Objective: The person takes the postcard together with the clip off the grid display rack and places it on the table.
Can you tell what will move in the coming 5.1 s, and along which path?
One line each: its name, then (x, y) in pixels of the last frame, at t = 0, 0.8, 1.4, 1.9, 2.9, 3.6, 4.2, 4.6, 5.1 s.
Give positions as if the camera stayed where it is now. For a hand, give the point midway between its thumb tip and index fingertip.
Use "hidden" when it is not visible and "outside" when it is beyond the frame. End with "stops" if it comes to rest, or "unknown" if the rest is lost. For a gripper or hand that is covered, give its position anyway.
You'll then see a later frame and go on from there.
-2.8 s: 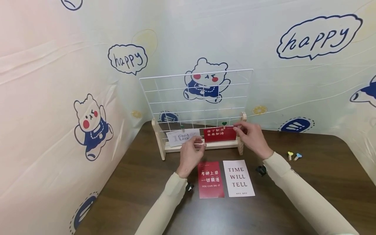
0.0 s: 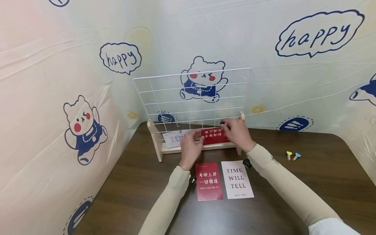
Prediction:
red landscape postcard with Chinese text: (216, 135) (216, 135) (216, 135) (216, 137) (217, 140) (218, 143) (221, 146) (226, 149) (235, 149)
wooden clip with green heart: (222, 125) (222, 126) (222, 126) (224, 125) (244, 128) (278, 137) (296, 143) (301, 148) (307, 153)
left hand: (197, 134) (197, 133) (196, 134) (197, 134) (196, 138) (195, 140) (199, 144) (203, 146) (212, 146)
right hand: (215, 123) (216, 123) (215, 123) (217, 122) (239, 128) (274, 133) (294, 139) (299, 144) (305, 149)

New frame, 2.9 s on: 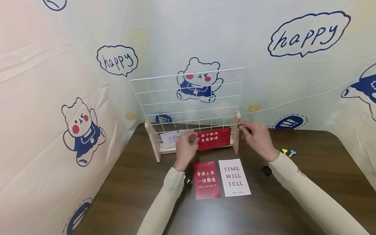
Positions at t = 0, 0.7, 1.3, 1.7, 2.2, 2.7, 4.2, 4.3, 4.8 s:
red landscape postcard with Chinese text: (214, 139) (214, 142) (218, 145) (223, 148) (231, 148) (243, 149) (263, 152) stops
wooden clip with green heart: (239, 127) (273, 135) (290, 141) (295, 145) (301, 150) (304, 153) stops
left hand: (193, 137) (192, 140) (196, 143) (200, 145) (209, 145) (220, 145) (241, 148) stops
right hand: (234, 126) (269, 131) (288, 137) (293, 141) (299, 146) (302, 149) (301, 152) stops

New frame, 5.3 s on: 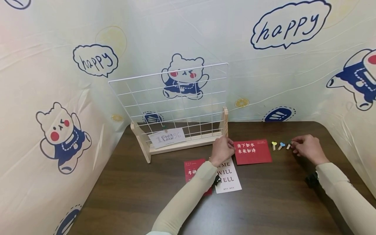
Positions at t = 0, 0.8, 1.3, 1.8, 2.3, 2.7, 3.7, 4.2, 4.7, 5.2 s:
red landscape postcard with Chinese text: (253, 152) (253, 149) (253, 151) (243, 158) stops
left hand: (229, 146) (229, 148) (229, 149) (231, 147) (227, 140) (219, 137) (204, 136) (198, 135) (191, 134) (182, 135)
right hand: (287, 143) (286, 144) (286, 144) (285, 143) (271, 135) (258, 132) (234, 131) (227, 129) (219, 128) (211, 128)

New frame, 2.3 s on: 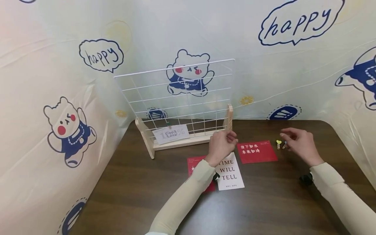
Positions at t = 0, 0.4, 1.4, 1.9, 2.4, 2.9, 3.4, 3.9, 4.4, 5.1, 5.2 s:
left hand: (232, 138) (223, 135) (208, 133) (202, 132) (195, 131) (186, 132) (179, 131) (172, 132) (164, 131) (152, 131) (151, 132)
right hand: (276, 133) (263, 130) (238, 128) (232, 127) (224, 126) (216, 125) (206, 125) (199, 125) (194, 125) (185, 125) (184, 126)

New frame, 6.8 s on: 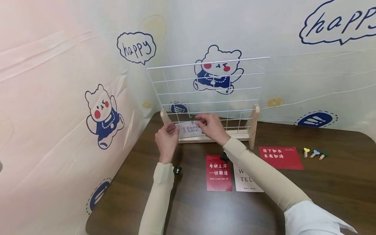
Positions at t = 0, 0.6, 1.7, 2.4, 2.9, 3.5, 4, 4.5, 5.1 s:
wooden clip with green heart: (192, 120) (192, 120) (192, 120) (192, 120) (193, 118) (199, 116) (203, 117) (210, 119) (221, 120)
right hand: (190, 120) (186, 119) (185, 119) (185, 117) (186, 116) (191, 115) (195, 115) (203, 116) (215, 117)

